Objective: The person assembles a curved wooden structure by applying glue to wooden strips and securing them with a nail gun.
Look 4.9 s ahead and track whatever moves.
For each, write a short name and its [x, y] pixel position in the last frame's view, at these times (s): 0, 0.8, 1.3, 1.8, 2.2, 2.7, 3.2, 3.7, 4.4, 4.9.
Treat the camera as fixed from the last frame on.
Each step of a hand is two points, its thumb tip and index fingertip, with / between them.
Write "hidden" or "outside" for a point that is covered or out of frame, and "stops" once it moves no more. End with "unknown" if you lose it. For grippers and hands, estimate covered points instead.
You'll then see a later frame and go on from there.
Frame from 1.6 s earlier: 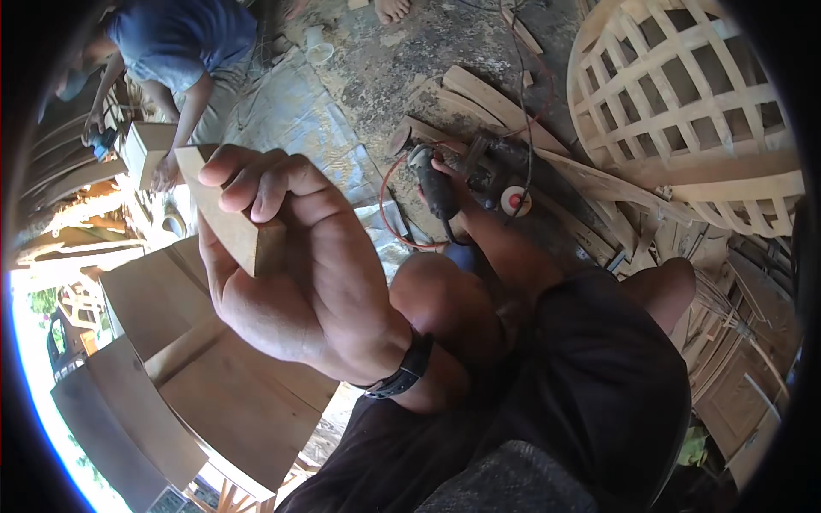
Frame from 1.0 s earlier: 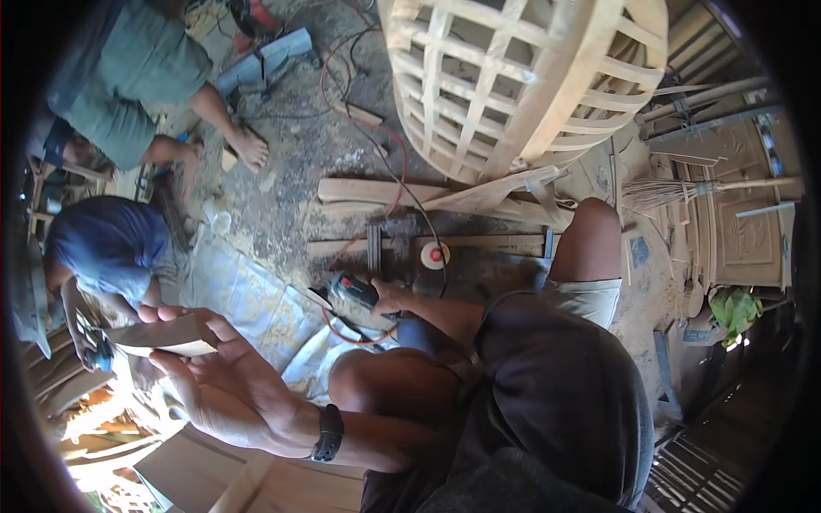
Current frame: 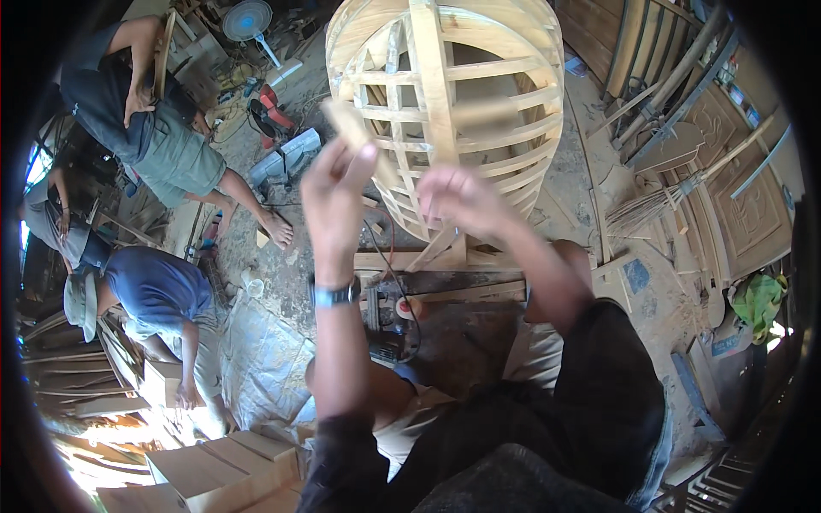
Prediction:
short wooden strip: [359, 141] [448, 29] [454, 35] [456, 34] [457, 36] [444, 33] [445, 36] [459, 43] stops
left hand: [372, 147]/[366, 136] [454, 35]/[444, 50] outside [436, 6]/[443, 1] [436, 7]/[445, 3] [427, 7]/[431, 2] [434, 7]/[436, 1] [443, 11]/[449, 4] stops
right hand: [425, 203]/[418, 197] [468, 60]/[468, 51] [462, 57]/[462, 50] [467, 57]/[470, 51] [469, 57]/[471, 54] [461, 54]/[463, 63] [463, 53]/[463, 64] [470, 57]/[469, 59] [475, 61]/[481, 61] [469, 59]/[474, 63]

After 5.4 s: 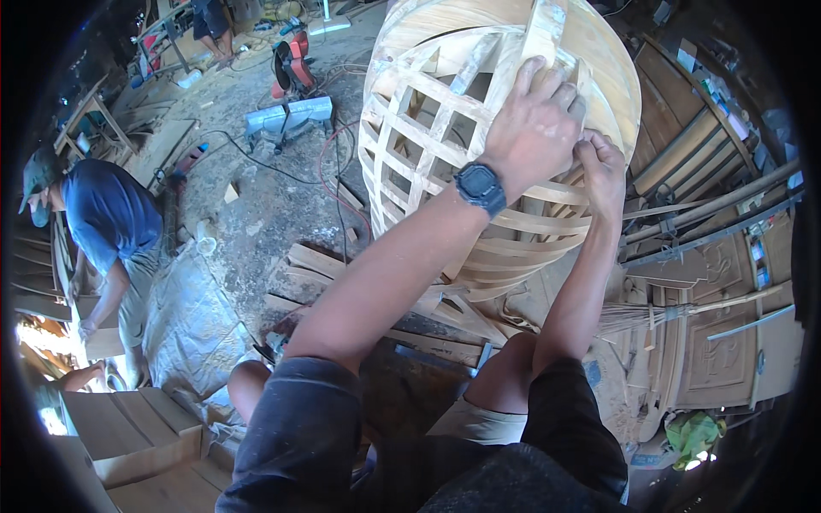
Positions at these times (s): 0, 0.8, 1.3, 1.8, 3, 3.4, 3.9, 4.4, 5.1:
short wooden strip: [573, 99] [583, 94] [573, 111] [571, 100] [574, 124] [563, 126] hidden hidden [569, 123]
left hand: [578, 128]/[581, 109] [565, 123]/[583, 105] [552, 118]/[584, 94] [536, 114]/[576, 96] [568, 115]/[584, 89] [537, 118]/[573, 90] unknown
right hand: [577, 136]/[569, 140] [577, 133]/[570, 144] [564, 128]/[559, 139] [566, 129]/[559, 138] [579, 124]/[576, 150] [590, 140]/[580, 134] [586, 333]/[575, 332] [580, 375]/[569, 360] [363, 319]/[360, 316]

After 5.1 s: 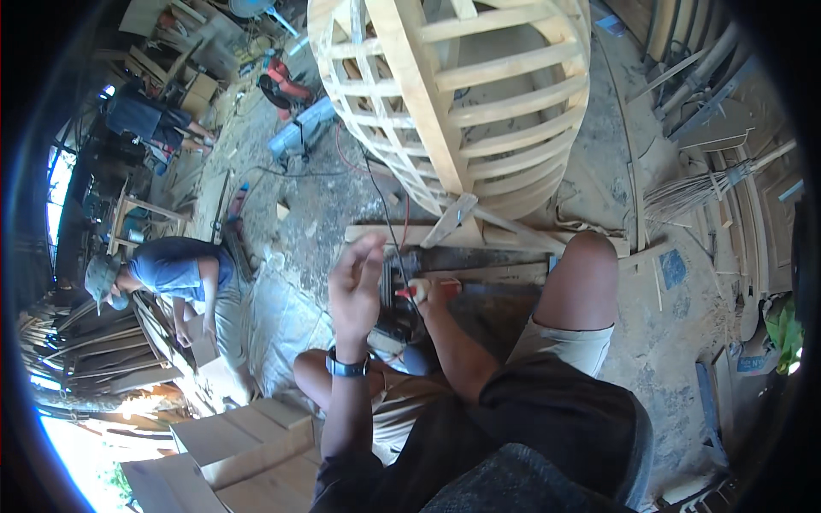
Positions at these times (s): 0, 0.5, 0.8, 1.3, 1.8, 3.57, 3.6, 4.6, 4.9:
short wooden strip: [463, 8] outside [460, 9] [486, 258] [444, 263] [431, 263] [430, 264] [421, 261] [418, 262]
red and white glue bottle: [434, 290] [537, 238] [691, 147] [586, 179] [398, 115] [331, 208] [335, 204] [272, 238] [277, 236]
left hand: [378, 251]/[382, 238] outside outside [460, 264]/[461, 198] [406, 272]/[401, 209] [402, 271]/[396, 220] [401, 270]/[395, 219] [385, 270]/[380, 216] [380, 270]/[378, 217]
right hand: [426, 272]/[423, 271] [514, 233]/[543, 225] [650, 150]/[673, 126] [661, 195]/outside [401, 107]/outside [358, 153]/[356, 74] [359, 148]/[358, 69] [205, 253]/[204, 108] [208, 247]/[211, 109]

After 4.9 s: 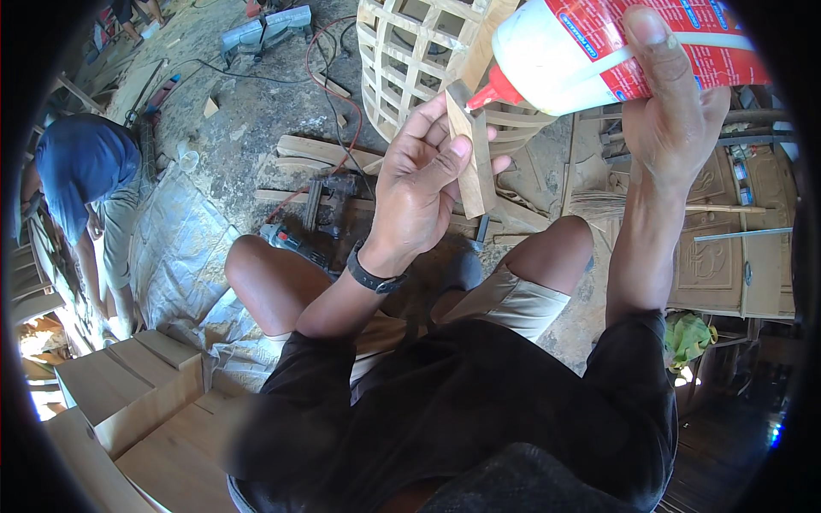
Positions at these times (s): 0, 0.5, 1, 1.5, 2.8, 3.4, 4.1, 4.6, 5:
short wooden strip: [471, 150] [468, 148] [462, 147] [446, 139] [348, 120] [344, 118] [359, 143] [254, 133] [323, 118]
red and white glue bottle: [622, 49] [617, 44] [611, 35] [635, 69] [531, 47] [573, 41] [601, 109] [516, 147] [394, 225]
left hand: [461, 136]/[459, 92] [460, 137]/[460, 94] [456, 136]/[454, 91] [414, 114]/[439, 100] [319, 121]/[335, 108] [311, 123]/[328, 110] [314, 137]/[337, 130] [203, 155]/[245, 112] [265, 110]/[322, 89]
right hand: [660, 30]/outside [643, 23]/outside [620, 11]/outside [698, 84]/[691, 45] [545, 47]/[564, 12] [539, 37]/[558, 5] [662, 152]/[680, 85] [557, 142]/[533, 124] [407, 217]/[394, 215]

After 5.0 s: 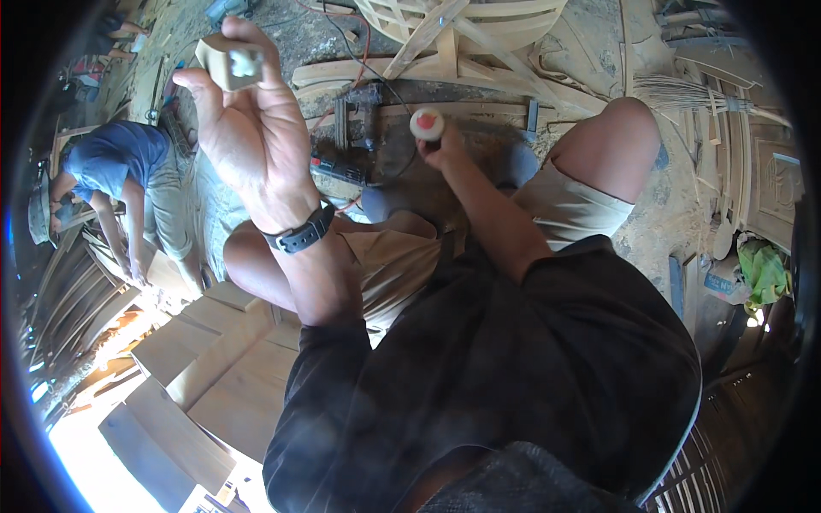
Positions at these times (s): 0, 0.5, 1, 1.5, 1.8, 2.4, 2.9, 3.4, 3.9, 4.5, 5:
short wooden strip: [228, 62] outside hidden hidden hidden hidden outside [360, 21] [332, 41] [325, 44] [320, 44]
red and white glue bottle: [428, 126] [412, 146] [418, 143] [415, 143] [412, 145] [413, 143] [516, 50] hidden hidden hidden hidden
right hand: [441, 114]/[426, 116] [422, 136]/[411, 136] [432, 133]/[420, 138] [428, 132]/[416, 140] [423, 132]/[410, 137] [423, 130]/[411, 133] [547, 47]/[512, 28] unknown

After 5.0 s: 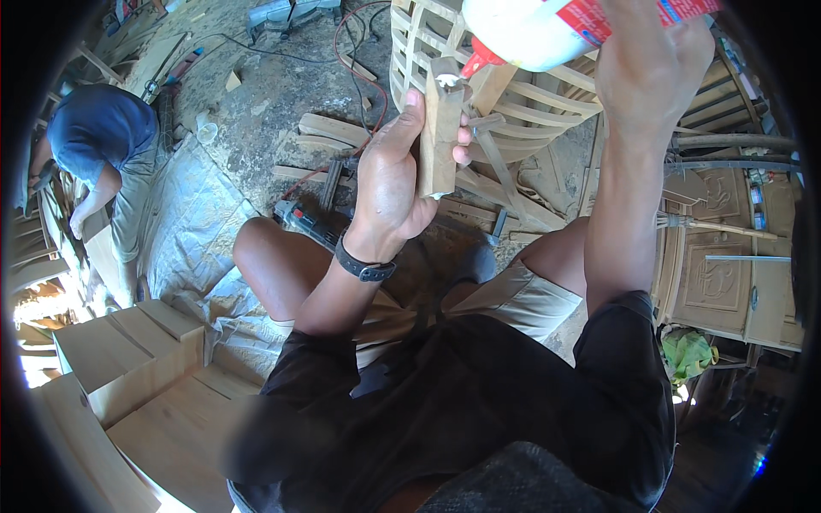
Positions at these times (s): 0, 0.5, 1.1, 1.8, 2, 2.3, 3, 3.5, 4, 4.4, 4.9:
short wooden strip: [441, 128] [387, 116] [488, 87] [580, 26] outside outside outside outside outside outside outside
red and white glue bottle: [577, 18] [677, 208] [555, 299] [553, 294] [562, 293] stops
left hand: [403, 92]/[459, 90] [363, 79]/[412, 71] [498, 69]/[495, 53] [599, 27]/outside outside outside outside outside [588, 8]/outside outside outside
right hand: outside [688, 217]/[683, 198] [564, 301]/[562, 292] [553, 291]/[542, 285] [598, 217]/[590, 223] [629, 12]/[626, 10] outside outside stops

